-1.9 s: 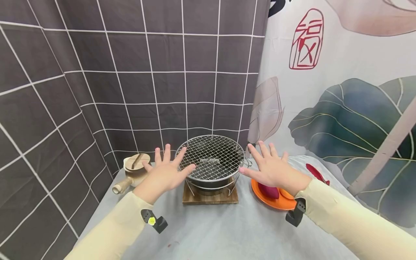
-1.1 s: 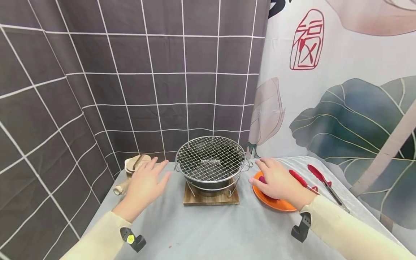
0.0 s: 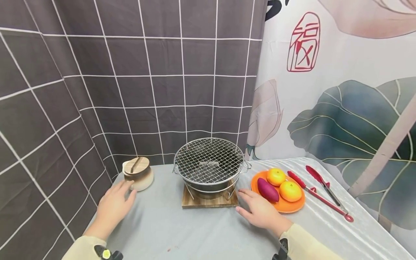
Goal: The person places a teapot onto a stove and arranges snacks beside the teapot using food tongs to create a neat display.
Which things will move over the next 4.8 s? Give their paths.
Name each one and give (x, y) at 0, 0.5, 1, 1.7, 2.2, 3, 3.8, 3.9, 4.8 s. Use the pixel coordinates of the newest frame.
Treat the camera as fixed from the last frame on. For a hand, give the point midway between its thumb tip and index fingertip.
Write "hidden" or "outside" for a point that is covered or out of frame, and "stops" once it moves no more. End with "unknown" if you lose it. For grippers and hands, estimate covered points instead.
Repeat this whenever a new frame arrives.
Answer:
right hand: (240, 201) (234, 208) (233, 211) stops

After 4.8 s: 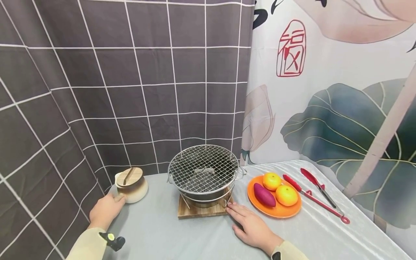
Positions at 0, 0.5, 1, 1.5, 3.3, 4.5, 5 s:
ceramic side-handle teapot with wooden lid: (132, 186) (132, 186) (132, 185) (134, 179) (145, 156) (164, 144) (171, 140)
left hand: (120, 202) (121, 202) (120, 199) (122, 193) (131, 170) (149, 156) (158, 150)

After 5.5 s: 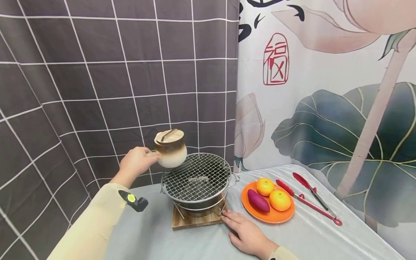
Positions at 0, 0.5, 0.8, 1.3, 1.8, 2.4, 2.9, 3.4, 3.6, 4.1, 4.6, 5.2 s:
ceramic side-handle teapot with wooden lid: (171, 149) (176, 150) (177, 149) (182, 151) (183, 153) stops
left hand: (157, 158) (162, 159) (164, 159) (169, 160) (170, 162) (170, 163) (170, 163) (170, 163) (170, 161) (175, 149) (185, 143) (183, 143)

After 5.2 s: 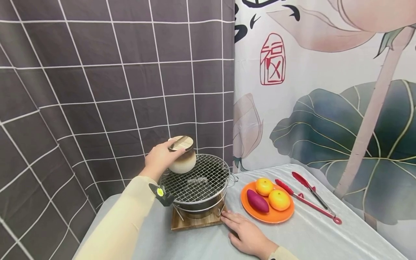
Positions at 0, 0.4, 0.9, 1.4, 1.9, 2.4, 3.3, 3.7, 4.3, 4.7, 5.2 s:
left hand: (181, 144) (181, 144) (180, 144) (171, 141) (166, 158) (162, 187) (181, 222) (184, 225) (185, 230) stops

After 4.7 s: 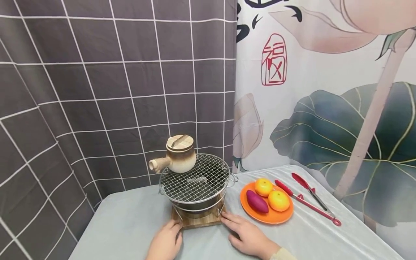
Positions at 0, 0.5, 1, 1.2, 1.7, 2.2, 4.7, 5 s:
red food tongs: (307, 198) (307, 198) (307, 198) (307, 198) (307, 198) (303, 193) (315, 192) (314, 194)
right hand: (227, 229) (252, 208) (281, 191) (288, 188) (311, 189) (319, 198) (329, 198) unknown

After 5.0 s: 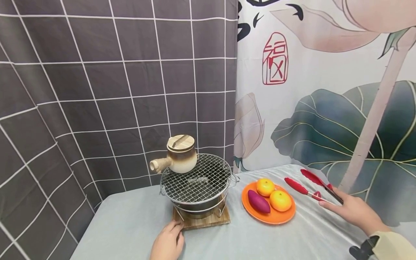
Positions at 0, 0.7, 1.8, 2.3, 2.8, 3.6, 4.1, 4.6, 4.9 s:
red food tongs: (320, 195) (318, 200) (311, 210) (311, 210) (312, 210) (315, 200) (306, 188) (292, 173) (284, 164)
orange: (280, 201) (280, 201) (280, 201) (280, 200) (281, 199) (283, 191) (275, 181) (264, 168) (256, 159)

